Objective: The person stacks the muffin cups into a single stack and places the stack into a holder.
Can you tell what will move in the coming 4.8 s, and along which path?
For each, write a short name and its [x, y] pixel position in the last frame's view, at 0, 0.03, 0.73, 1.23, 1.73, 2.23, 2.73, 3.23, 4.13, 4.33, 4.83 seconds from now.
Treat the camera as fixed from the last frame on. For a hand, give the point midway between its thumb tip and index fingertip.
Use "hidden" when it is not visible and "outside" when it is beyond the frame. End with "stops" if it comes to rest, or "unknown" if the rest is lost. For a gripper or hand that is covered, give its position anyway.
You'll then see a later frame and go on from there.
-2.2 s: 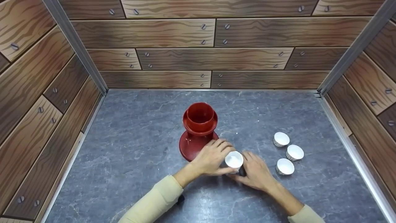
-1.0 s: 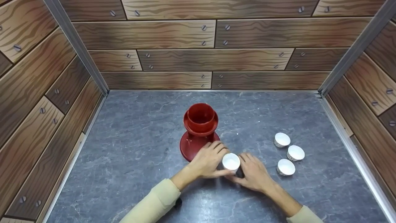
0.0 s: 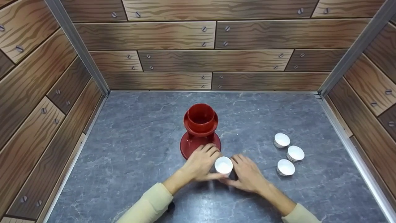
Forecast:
right hand: [228, 172] [228, 172] [229, 174] [236, 172] [248, 172] [263, 168] [278, 164] [284, 164] stops

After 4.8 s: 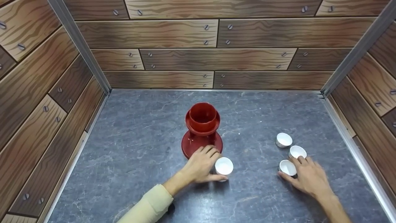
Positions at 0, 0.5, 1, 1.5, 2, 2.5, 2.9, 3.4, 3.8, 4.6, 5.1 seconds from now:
white paper muffin cup: [287, 168] [284, 168] [277, 166] [266, 164] [257, 161] [250, 160] [245, 159] [240, 158] [236, 158] [229, 163] [227, 164]
right hand: [286, 166] [284, 167] [277, 166] [267, 165] [258, 162] [251, 161] [246, 161] [242, 159] [237, 160] [231, 164] [229, 165]

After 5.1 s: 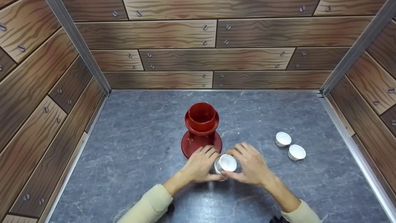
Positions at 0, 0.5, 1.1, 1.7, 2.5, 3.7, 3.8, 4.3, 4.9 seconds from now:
right hand: [228, 165] [227, 165] [226, 166] [225, 166] [225, 166] [233, 165] [235, 165] [247, 163] [259, 160]

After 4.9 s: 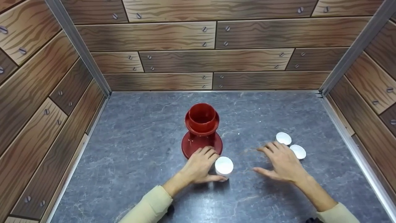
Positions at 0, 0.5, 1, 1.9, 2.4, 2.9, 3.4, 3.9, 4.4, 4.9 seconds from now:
white paper muffin cup: [298, 152] [298, 152] [298, 152] [298, 152] [298, 152] [297, 153] [297, 155] [295, 156] [291, 157] [286, 158]
right hand: [260, 161] [270, 157] [281, 155] [293, 152] [296, 152] [296, 153] [298, 156] [296, 157] [292, 158] [288, 160]

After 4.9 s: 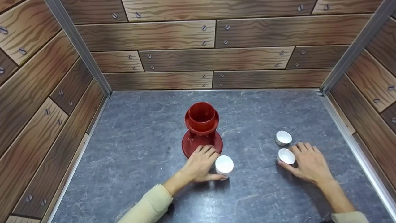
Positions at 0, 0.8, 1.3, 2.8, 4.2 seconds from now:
white paper muffin cup: [286, 157] [276, 159] [270, 160] [249, 159] [234, 159]
right hand: [288, 159] [278, 161] [272, 162] [252, 159] [236, 160]

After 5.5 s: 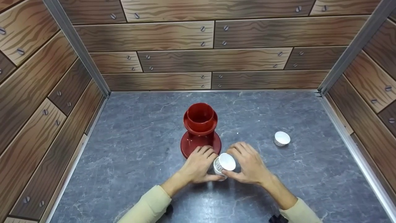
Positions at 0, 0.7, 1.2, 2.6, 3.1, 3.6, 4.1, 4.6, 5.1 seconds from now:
right hand: [228, 164] [227, 165] [226, 165] [226, 166] [226, 166] [226, 166] [230, 165] [240, 163] [251, 159]

